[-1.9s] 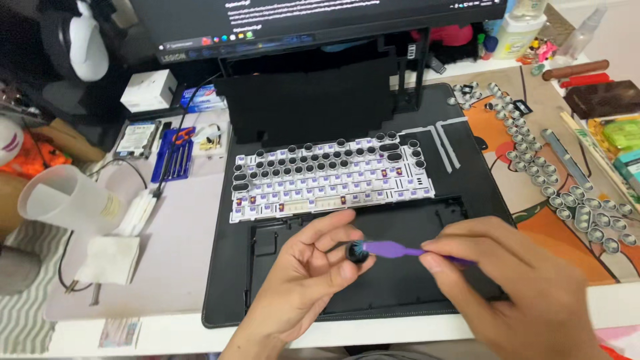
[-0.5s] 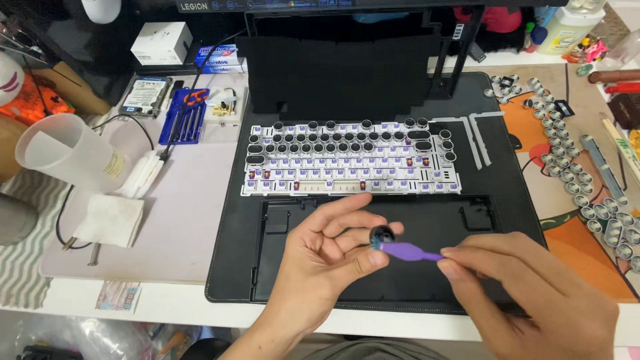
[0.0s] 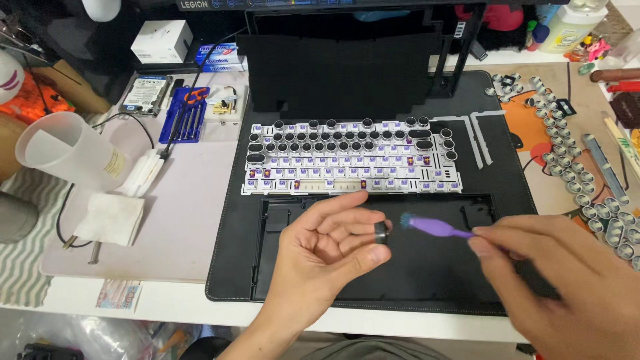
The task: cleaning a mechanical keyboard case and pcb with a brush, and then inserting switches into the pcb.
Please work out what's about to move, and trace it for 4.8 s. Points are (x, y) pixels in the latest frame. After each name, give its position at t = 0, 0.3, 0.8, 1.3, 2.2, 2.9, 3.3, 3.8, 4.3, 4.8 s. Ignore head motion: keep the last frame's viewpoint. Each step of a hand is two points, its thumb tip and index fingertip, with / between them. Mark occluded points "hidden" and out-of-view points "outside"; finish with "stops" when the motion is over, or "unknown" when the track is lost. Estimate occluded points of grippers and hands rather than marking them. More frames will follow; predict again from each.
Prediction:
purple toothbrush: (485, 238) (464, 251) (487, 226) (523, 269) (514, 285) (512, 290) (509, 292) (521, 290) (540, 229) (443, 254)
round black knob cap: (381, 232) (377, 242) (380, 229) (393, 181) hidden hidden (441, 125) stops
round silver-rimmed keycap: (490, 91) (490, 91) (490, 91) (490, 91) (490, 91) (490, 91) (490, 91) (465, 123) (421, 180) (365, 228)
left hand: (384, 257)/(369, 197) (381, 251)/(368, 198) (382, 244)/(370, 187) (379, 176)/(399, 167) (451, 122)/(448, 116) (433, 118)/(446, 116) (478, 94)/(483, 94) (480, 96)/(505, 87) (416, 188)/(424, 154) (362, 249)/(364, 187)
right hand: (472, 245)/(474, 240) (454, 245)/(455, 239) (471, 232)/(478, 227) (476, 274)/(478, 268) (469, 286)/(490, 304) (477, 293)/(497, 310) (469, 296)/(500, 312) (482, 297)/(509, 309) (512, 233)/(516, 224) (423, 240)/(424, 242)

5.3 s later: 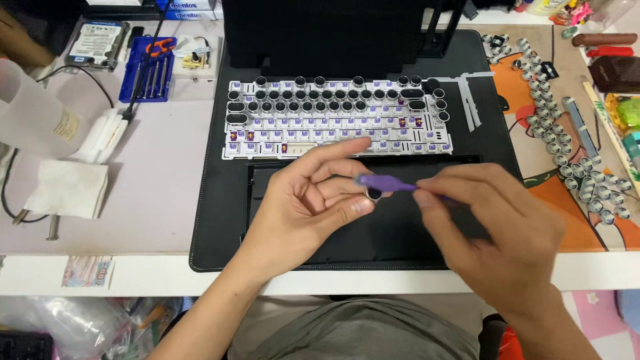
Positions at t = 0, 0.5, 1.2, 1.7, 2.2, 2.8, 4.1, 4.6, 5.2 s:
purple toothbrush: (442, 195) (454, 188) (453, 187) (466, 185) (458, 194) (460, 192) (429, 203) (421, 212) (442, 204)
round silver-rimmed keycap: (373, 192) (373, 183) (371, 185) (377, 186) (371, 190) (368, 179) (351, 170) (356, 175) (321, 154)
left hand: (368, 209)/(367, 144) (373, 203)/(367, 143) (374, 199)/(364, 142) (375, 204)/(353, 131) (375, 204)/(362, 141) (364, 193)/(365, 181) (347, 182)/(349, 155) (354, 192)/(351, 167) (321, 160)/(320, 128)
right hand: (424, 187)/(428, 189) (427, 186)/(429, 187) (432, 180)/(433, 183) (438, 179)/(441, 185) (435, 186)/(438, 189) (436, 184)/(440, 185) (413, 200)/(415, 200) (409, 209)/(414, 209) (423, 201)/(428, 199)

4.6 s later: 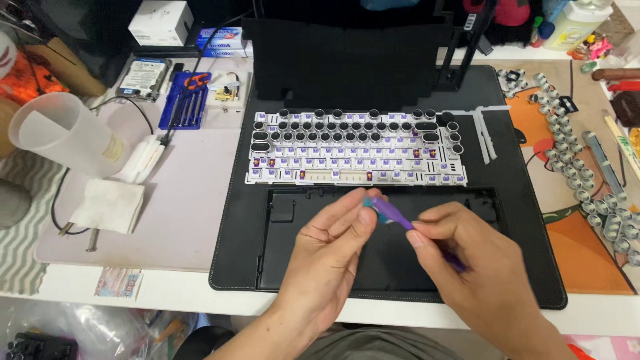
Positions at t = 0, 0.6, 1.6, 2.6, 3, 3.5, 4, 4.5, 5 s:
purple toothbrush: (432, 243) (453, 237) (449, 240) (448, 246) (459, 240) (597, 186) (638, 203) (620, 195) (460, 254)
round silver-rimmed keycap: (369, 203) (332, 187) (263, 122) (273, 125) (270, 125) (266, 125) stops
left hand: (366, 221)/(365, 195) (333, 192)/(333, 163) (262, 129)/(265, 101) (272, 125)/(279, 114) (268, 129)/(265, 115) (271, 135)/(265, 128) (297, 156)/(293, 152) (424, 286)/(427, 277) (454, 256)/(451, 228)
right hand: (420, 239)/(425, 239) (433, 232)/(439, 231) (432, 240)/(432, 233) (432, 250)/(431, 241) (444, 244)/(442, 232) (563, 186)/(562, 179) (602, 201)/(600, 212) (575, 193)/(583, 208) (432, 252)/(401, 247)

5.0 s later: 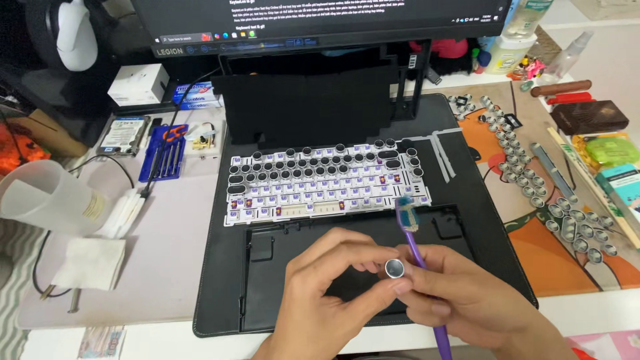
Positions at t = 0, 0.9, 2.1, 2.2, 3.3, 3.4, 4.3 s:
purple toothbrush: (424, 272) (428, 258) (430, 256) (437, 257) (413, 261) (415, 252) (436, 239)
round silver-rimmed keycap: (395, 268) (364, 253) (351, 252) (351, 252) (352, 237) (353, 235) (327, 227)
left hand: (404, 277)/(400, 250) (367, 263)/(369, 238) (361, 264)/(361, 240) (358, 263)/(361, 240) (356, 246)/(371, 224) (351, 244)/(368, 222) (331, 234)/(332, 211)
right hand: (398, 273)/(371, 272) (398, 252)/(400, 244) (388, 259)/(391, 247) (388, 264)/(390, 254) (384, 255)/(386, 251) (387, 252)/(391, 248) (412, 240)/(416, 228)

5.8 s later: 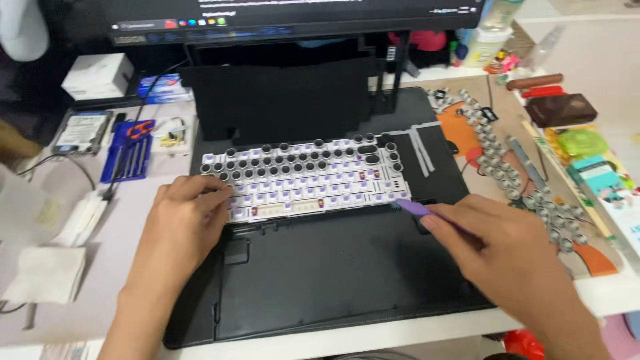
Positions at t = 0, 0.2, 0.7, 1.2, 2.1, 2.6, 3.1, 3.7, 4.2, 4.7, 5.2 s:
purple toothbrush: (460, 228) (538, 197) (543, 190) (552, 180) (401, 290) (398, 267) (406, 271) (407, 268) (410, 264) (420, 248) (430, 246)
round silver-rimmed keycap: hidden hidden hidden hidden (366, 274) (335, 257) (334, 261) (331, 265) (334, 260) (329, 252) (265, 217)
left hand: (219, 208)/(232, 193) (218, 209)/(232, 193) (230, 203)/(233, 193) (226, 199)/(227, 193) (379, 290)/(370, 256) (345, 272)/(339, 246) (341, 270)/(340, 247) (346, 276)/(344, 250) (346, 273)/(336, 248) (337, 262)/(326, 217) (265, 221)/(262, 214)
right hand: (435, 226)/(435, 208) (495, 204)/(502, 192) (518, 194)/(531, 196) (527, 185)/(532, 186) (378, 271)/(367, 280) (370, 257)/(365, 245) (364, 269)/(363, 264) (370, 263)/(369, 258) (371, 261)/(368, 255) (385, 247)/(386, 244) (400, 235)/(405, 233)

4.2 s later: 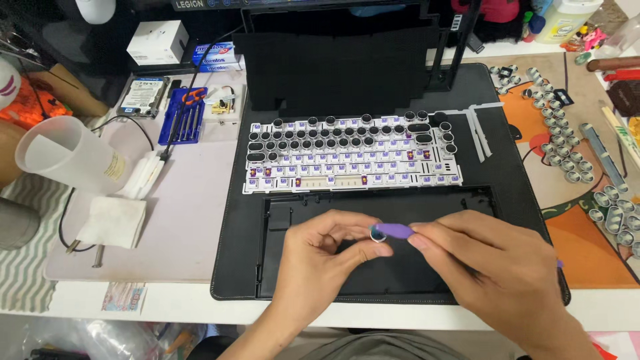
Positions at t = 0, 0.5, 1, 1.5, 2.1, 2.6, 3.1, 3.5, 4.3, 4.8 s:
purple toothbrush: (460, 246) (473, 231) (484, 231) (484, 232) (481, 235) (488, 233) (575, 188) outside (578, 186) (454, 271)
round silver-rimmed keycap: (378, 234) (374, 224) (311, 185) (262, 154) (283, 154) (284, 153) stops
round silver-rimmed keycap: hidden hidden hidden hidden hidden hidden hidden hidden (520, 181) (416, 242)
left hand: (388, 249)/(379, 223) (380, 237)/(373, 191) (309, 190)/(307, 182) (269, 163)/(266, 146) (289, 163)/(283, 159) (288, 160)/(289, 160) (281, 178)/(288, 174) (284, 178)/(294, 159) (369, 221)/(379, 192) (426, 253)/(417, 226)
right hand: (416, 239)/(414, 233) (433, 227)/(434, 224) (449, 216)/(456, 215) (448, 222)/(451, 215) (442, 230)/(442, 218) (447, 226)/(447, 216) (536, 183)/(545, 173) (617, 180)/(630, 183) (536, 185)/(534, 192) (424, 237)/(404, 254)

